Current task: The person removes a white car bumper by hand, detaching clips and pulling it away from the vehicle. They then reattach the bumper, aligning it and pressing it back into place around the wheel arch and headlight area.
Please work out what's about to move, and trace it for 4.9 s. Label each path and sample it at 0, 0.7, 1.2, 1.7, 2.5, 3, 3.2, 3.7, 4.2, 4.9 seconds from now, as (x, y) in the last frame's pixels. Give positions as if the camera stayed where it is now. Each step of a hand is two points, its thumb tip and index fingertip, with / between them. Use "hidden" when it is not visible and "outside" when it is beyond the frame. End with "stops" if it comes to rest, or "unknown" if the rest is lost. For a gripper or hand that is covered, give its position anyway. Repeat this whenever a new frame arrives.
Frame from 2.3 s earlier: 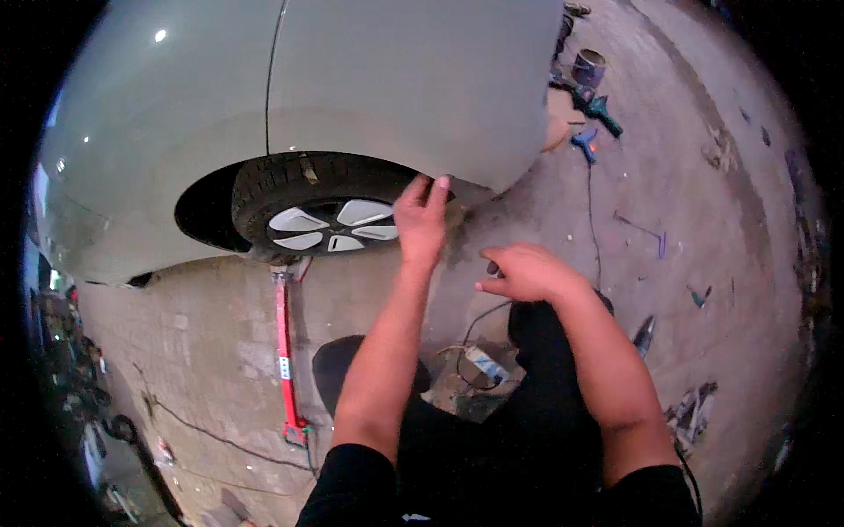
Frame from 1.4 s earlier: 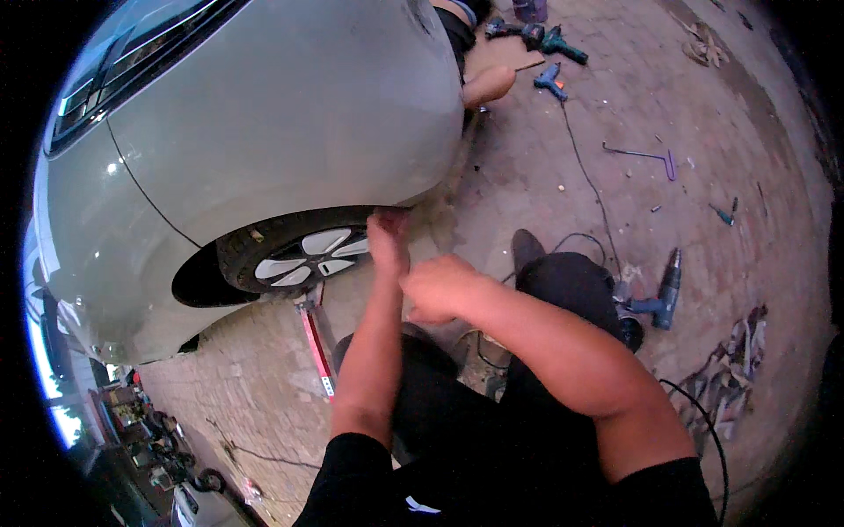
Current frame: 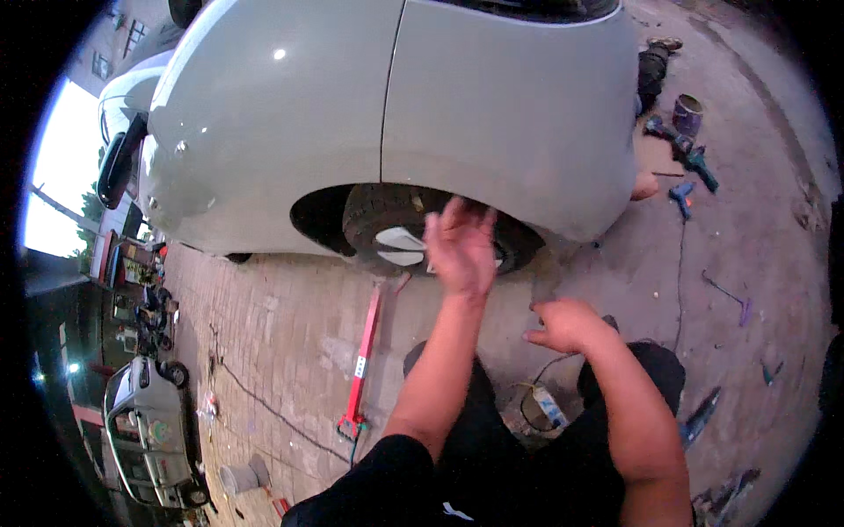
left hand: (426, 218)/(461, 197) (413, 310)/(398, 280) (478, 127)/(448, 33) (447, 140)/(450, 50) (461, 151)/(454, 64) (533, 151)/(531, 67) (552, 149)/(562, 73) (536, 140)/(552, 65) (437, 356)/(424, 317) (451, 347)/(437, 334)
right hand: (529, 337)/(542, 316) (538, 325)/(551, 303) (536, 330)/(548, 309) (507, 286)/(535, 269) (480, 180)/(514, 177) (497, 365)/(511, 356) (488, 360)/(503, 352) (497, 355)/(508, 343) (519, 348)/(524, 329) (538, 383)/(543, 366)

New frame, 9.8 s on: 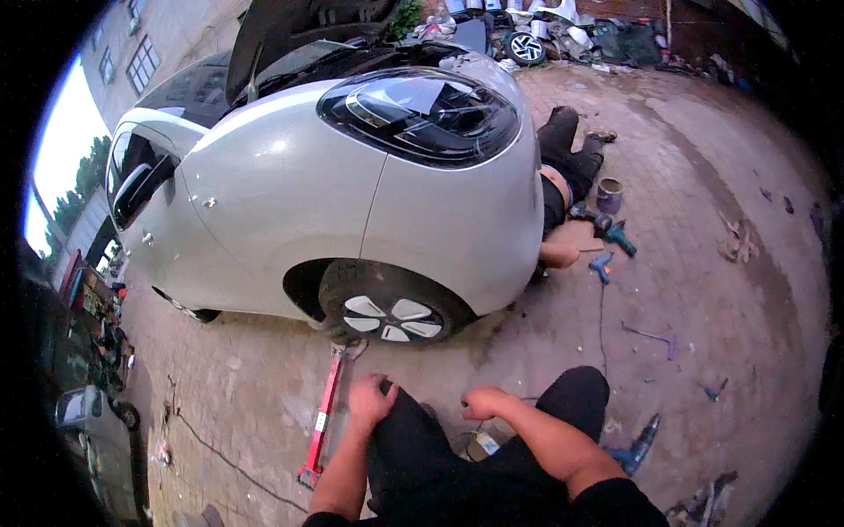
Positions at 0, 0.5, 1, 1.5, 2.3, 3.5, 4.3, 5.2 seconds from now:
left hand: (394, 387)/(383, 377) (380, 166)/(385, 127) (423, 85)/(416, 79) (424, 104)/(418, 127) (417, 131)/(420, 139) (416, 82)/(412, 106) (418, 89)/(413, 110) (423, 84)/(420, 110)
right hand: (462, 416)/(467, 404) (439, 430)/(439, 417) (468, 375)/(478, 380) (472, 228)/(480, 239) (463, 174)/(471, 190) (402, 324)/(402, 331) (326, 200)/(368, 182) (419, 162)/(465, 170)

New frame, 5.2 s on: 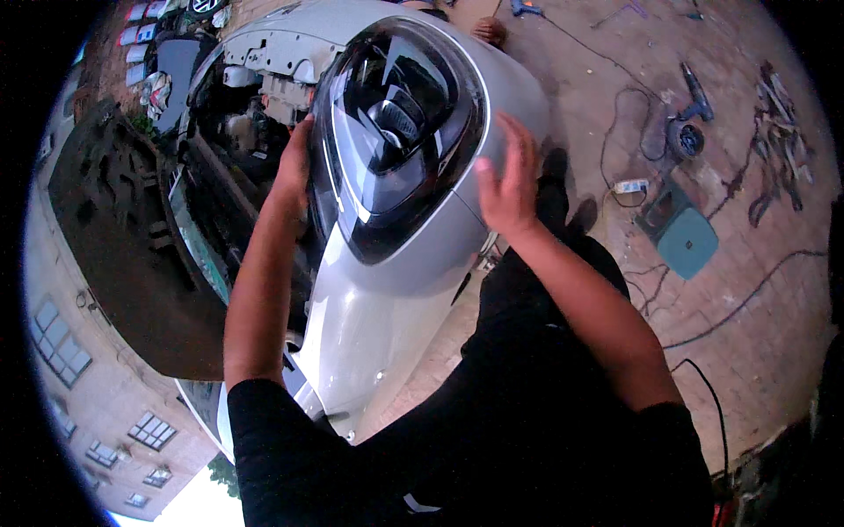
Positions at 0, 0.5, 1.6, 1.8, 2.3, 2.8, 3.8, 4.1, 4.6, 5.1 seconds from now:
left hand: (308, 117)/(335, 127) (298, 125)/(332, 120) (291, 135)/(309, 131) (289, 137)/(307, 135) (285, 136)/(312, 133) (352, 126)/(339, 95) (396, 295)/(379, 249) (384, 240)/(326, 197) (350, 160)/(309, 136) (334, 125)/(317, 122)
right hand: (469, 166)/(493, 123) (397, 223)/(397, 146) (351, 331)/(327, 272) (383, 266)/(372, 210) (391, 239)/(380, 169) (629, 223)/(642, 207) (672, 250)/(667, 255) (675, 261)/(670, 263) (659, 283)/(654, 286) (649, 273)/(646, 276)

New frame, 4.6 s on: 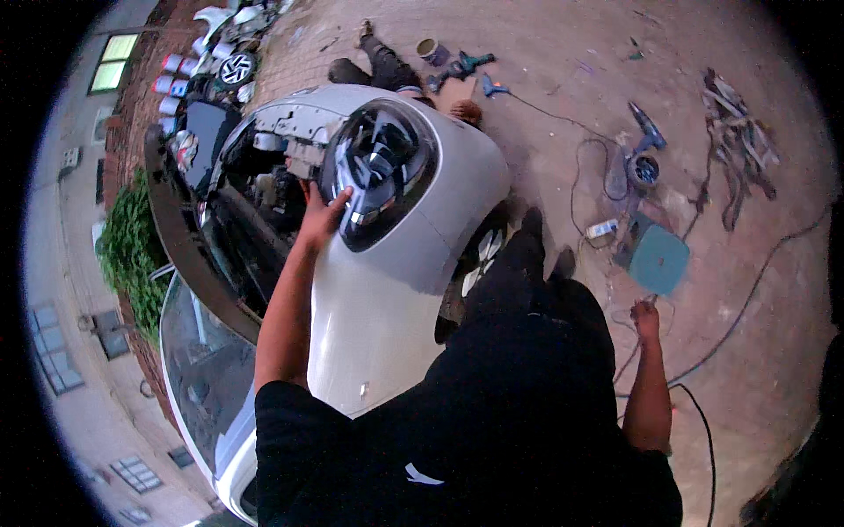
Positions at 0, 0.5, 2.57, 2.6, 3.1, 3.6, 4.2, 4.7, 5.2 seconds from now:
white car front bumper: (464, 178) (464, 178) (475, 196) (476, 194) (482, 205) (489, 196) (487, 193) stops
left hand: (350, 192)/(323, 179) (340, 166)/(329, 171) (469, 275)/(462, 271) (469, 275)/(464, 272) (472, 276)/(475, 273) (466, 269)/(467, 266) (463, 269)/(468, 260) (458, 269)/(458, 250) (454, 271)/(451, 245)
right hand: (636, 300)/(633, 306) (622, 291)/(622, 297) (480, 235)/(469, 248) (480, 235)/(469, 248) (484, 233)/(472, 246) (500, 206)/(490, 227) (496, 194)/(487, 223) (498, 194)/(484, 220) (497, 192)/(481, 217)

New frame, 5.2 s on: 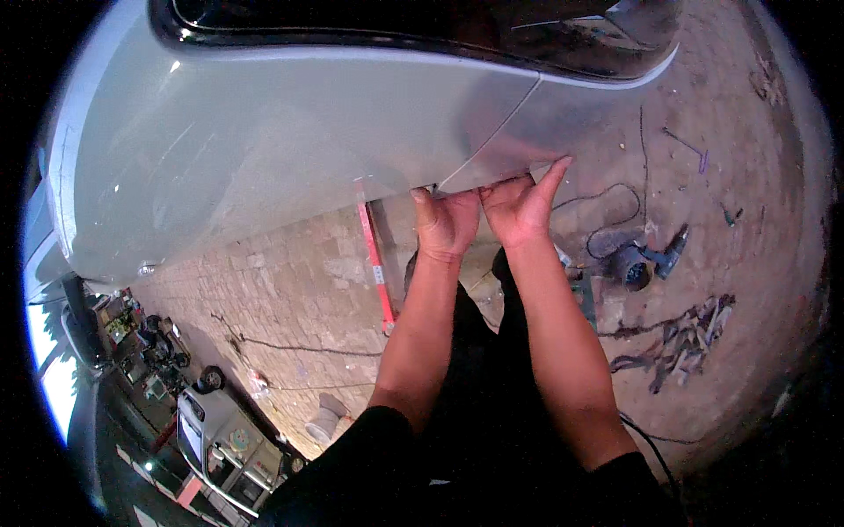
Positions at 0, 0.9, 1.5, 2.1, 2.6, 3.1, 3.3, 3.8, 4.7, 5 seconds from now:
white car front bumper: (554, 125) (551, 134) (540, 134) (559, 146) (560, 164) (601, 163) (613, 155) (541, 109) (475, 69) (479, 66)
left hand: (407, 191)/(439, 137) (440, 217)/(437, 196) (448, 181)/(457, 191) (508, 215)/(491, 185) (512, 229)/(495, 211) (523, 244)/(516, 213) (527, 248)/(524, 206) (492, 258)/(511, 166) (499, 249)/(457, 130) (469, 238)/(444, 140)
right hand: (570, 158)/(505, 139) (568, 166)/(508, 144) (564, 170)/(508, 141) (578, 180)/(527, 145) (574, 190)/(523, 154) (525, 232)/(496, 203) (507, 262)/(481, 234) (479, 244)/(458, 215) (484, 130)/(466, 111) (477, 119)/(459, 103)

